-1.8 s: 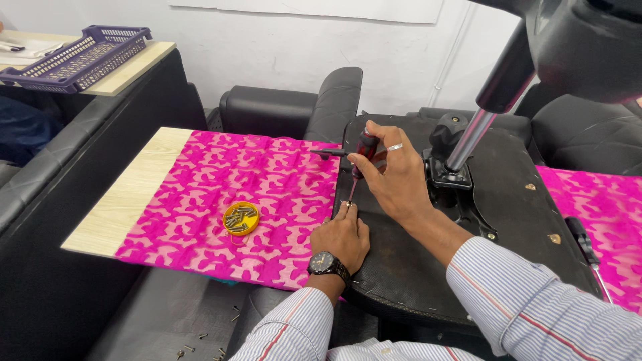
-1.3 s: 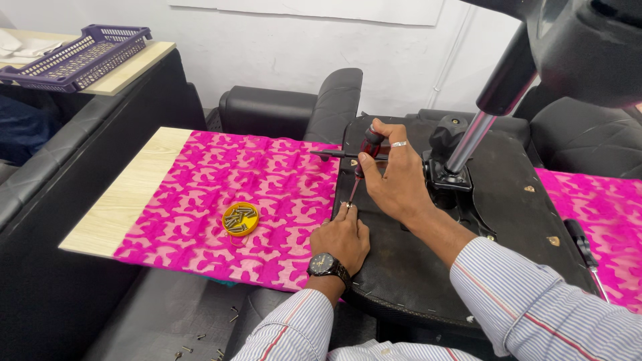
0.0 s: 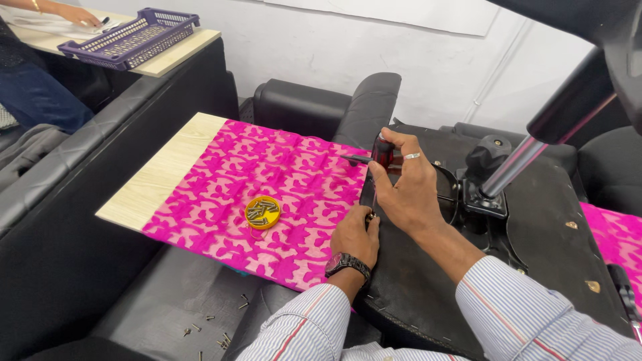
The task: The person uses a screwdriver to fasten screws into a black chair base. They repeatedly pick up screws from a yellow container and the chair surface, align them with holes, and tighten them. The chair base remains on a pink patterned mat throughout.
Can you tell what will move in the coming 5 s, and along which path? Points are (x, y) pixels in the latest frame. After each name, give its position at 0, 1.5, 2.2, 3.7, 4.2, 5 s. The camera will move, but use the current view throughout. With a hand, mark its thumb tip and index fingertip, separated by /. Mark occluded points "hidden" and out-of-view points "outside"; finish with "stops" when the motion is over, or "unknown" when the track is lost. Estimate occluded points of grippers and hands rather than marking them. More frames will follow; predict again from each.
red and black handled screwdriver: (380, 166) (392, 170) (401, 175) (398, 177) (401, 180) (399, 185)
right hand: (373, 163)/(386, 132) (383, 167)/(403, 139) (398, 176)/(419, 143) (400, 171)/(414, 142) (397, 176)/(419, 145) (390, 189)/(413, 154)

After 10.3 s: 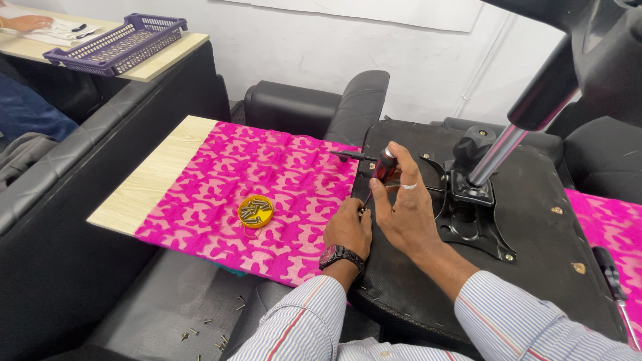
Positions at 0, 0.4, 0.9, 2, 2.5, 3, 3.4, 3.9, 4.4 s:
right hand: (375, 184)/(395, 144) (375, 184)/(394, 144) (370, 182)/(389, 146) (367, 182)/(390, 144) (365, 177)/(381, 141) (375, 173)/(393, 133) (361, 175)/(381, 139) (377, 174)/(395, 139) (389, 169)/(407, 132)

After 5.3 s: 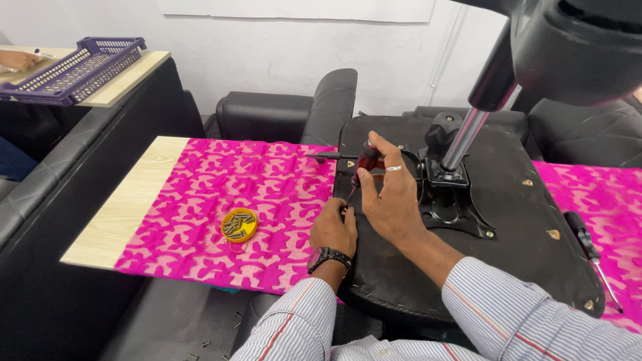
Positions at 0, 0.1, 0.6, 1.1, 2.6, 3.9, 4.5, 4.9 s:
right hand: (360, 170)/(372, 134) (357, 173)/(371, 137) (356, 174)/(369, 137) (364, 175)/(376, 138) (365, 171)/(376, 136) (363, 164)/(379, 131) (361, 160)/(373, 126) (351, 168)/(357, 133)

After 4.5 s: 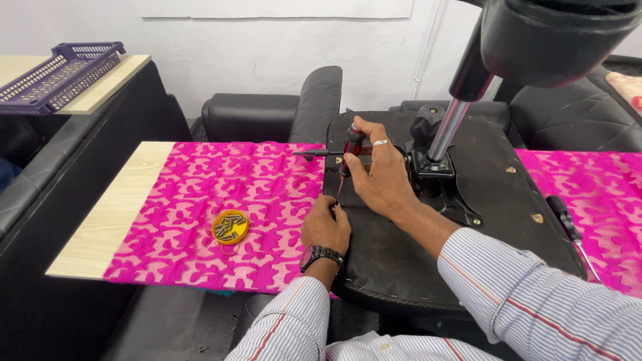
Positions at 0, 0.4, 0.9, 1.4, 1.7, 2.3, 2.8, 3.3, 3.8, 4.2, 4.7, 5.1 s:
red and black handled screwdriver: (350, 154) (342, 160) (341, 166) (342, 165) (342, 165) (344, 161) (344, 161) (343, 163) (349, 162) (345, 163) stops
right hand: (347, 154)/(357, 120) (337, 163)/(341, 127) (334, 174)/(338, 139) (334, 172)/(341, 139) (334, 169)/(342, 137) (338, 164)/(346, 129) (337, 160)/(346, 128) (334, 164)/(343, 131) (340, 162)/(353, 131) (336, 165)/(345, 133) stops

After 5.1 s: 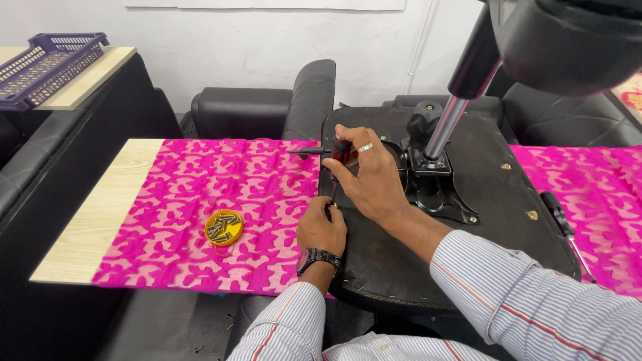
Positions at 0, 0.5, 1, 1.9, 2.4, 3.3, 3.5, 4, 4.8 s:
right hand: (329, 161)/(340, 130) (332, 161)/(342, 133) (328, 159)/(336, 129) (331, 163)/(339, 133) (331, 163)/(341, 135) (324, 159)/(336, 131) (335, 159)/(346, 130) (336, 164)/(346, 136) (337, 159)/(354, 130)

